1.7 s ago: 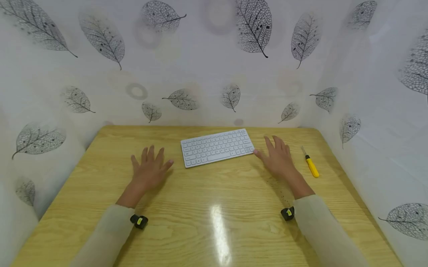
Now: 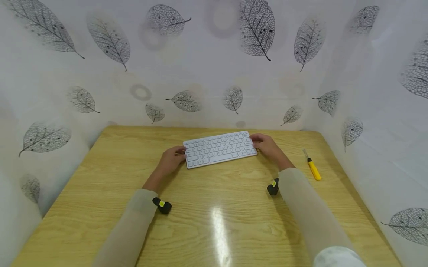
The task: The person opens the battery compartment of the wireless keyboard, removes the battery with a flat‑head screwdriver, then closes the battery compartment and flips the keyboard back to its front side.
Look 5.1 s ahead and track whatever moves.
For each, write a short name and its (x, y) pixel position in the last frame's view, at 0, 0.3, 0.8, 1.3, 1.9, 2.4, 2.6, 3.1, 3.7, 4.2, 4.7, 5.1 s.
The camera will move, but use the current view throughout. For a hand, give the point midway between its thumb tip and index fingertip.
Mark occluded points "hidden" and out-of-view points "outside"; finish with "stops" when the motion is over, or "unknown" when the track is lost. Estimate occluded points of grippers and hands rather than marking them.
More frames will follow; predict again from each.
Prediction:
white wireless keyboard: (221, 149) (221, 149) (220, 149) (221, 151) (220, 154) (219, 159) (219, 161) (219, 165) stops
left hand: (185, 152) (186, 152) (186, 152) (186, 152) (184, 153) (183, 157) (183, 158) (182, 162) (181, 166) (181, 162) (182, 158) (182, 157)
right hand: (251, 140) (251, 141) (251, 141) (252, 143) (253, 150) (254, 156) (254, 159) (254, 162) (255, 166) (256, 169) (257, 176) (257, 177)

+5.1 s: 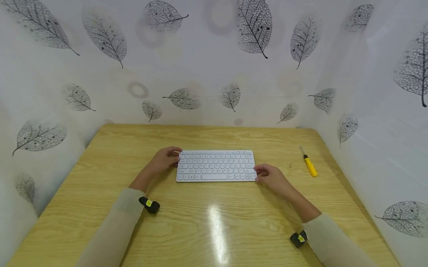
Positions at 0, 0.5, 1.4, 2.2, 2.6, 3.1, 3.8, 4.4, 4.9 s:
white wireless keyboard: (216, 165) (216, 166) (216, 166) (215, 161) (216, 159) (216, 157) (214, 153) (210, 147) (211, 145)
left hand: (180, 155) (180, 155) (179, 155) (179, 147) (181, 142) (182, 136) (183, 127) (184, 117) (188, 113)
right hand: (255, 174) (255, 174) (254, 175) (253, 174) (253, 174) (252, 172) (246, 171) (236, 167) (229, 163)

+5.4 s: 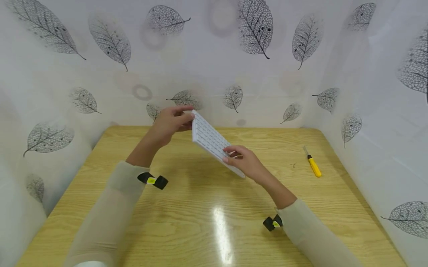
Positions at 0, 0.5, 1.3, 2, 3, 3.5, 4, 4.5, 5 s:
white wireless keyboard: (215, 143) (215, 140) (216, 139) (224, 137) (233, 137) (238, 135) (244, 136) (251, 137) (259, 138)
left hand: (194, 112) (196, 111) (202, 103) (214, 100) (231, 100) (233, 106) (239, 125) (241, 138) (246, 144)
right hand: (223, 155) (213, 144) (214, 135) (221, 123) (235, 115) (246, 113) (255, 113) (269, 114) (284, 117)

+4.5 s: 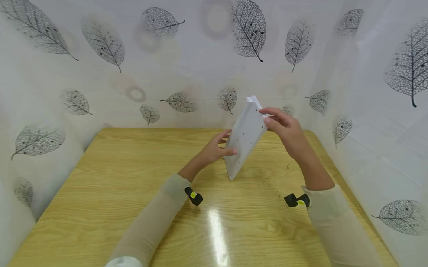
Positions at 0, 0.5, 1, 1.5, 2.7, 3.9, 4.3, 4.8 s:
white wireless keyboard: (245, 138) (253, 139) (251, 140) (243, 144) (221, 158) (208, 165) stops
small white battery cover: hidden (262, 105) (263, 109) (260, 116) (243, 141) (232, 151) stops
left hand: (236, 140) (240, 145) (236, 145) (227, 147) (206, 154) (197, 158) unknown
right hand: (262, 116) (277, 118) (281, 122) (275, 132) (256, 157) (243, 169) stops

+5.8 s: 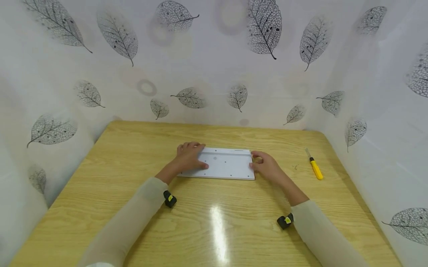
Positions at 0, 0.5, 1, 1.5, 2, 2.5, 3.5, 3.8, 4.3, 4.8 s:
left hand: (206, 155) (218, 151) (230, 151) (238, 152) (239, 152) (240, 151) stops
right hand: (251, 159) (248, 152) stops

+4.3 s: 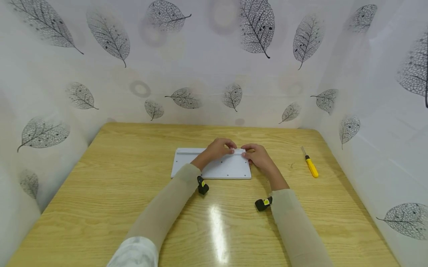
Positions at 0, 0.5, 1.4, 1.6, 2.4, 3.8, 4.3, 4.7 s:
small white battery cover: (237, 151) (236, 149) (221, 145) (214, 143) (189, 140) (185, 139) stops
left hand: (235, 150) (236, 148) (219, 144) (212, 143) (187, 140) (183, 138) stops

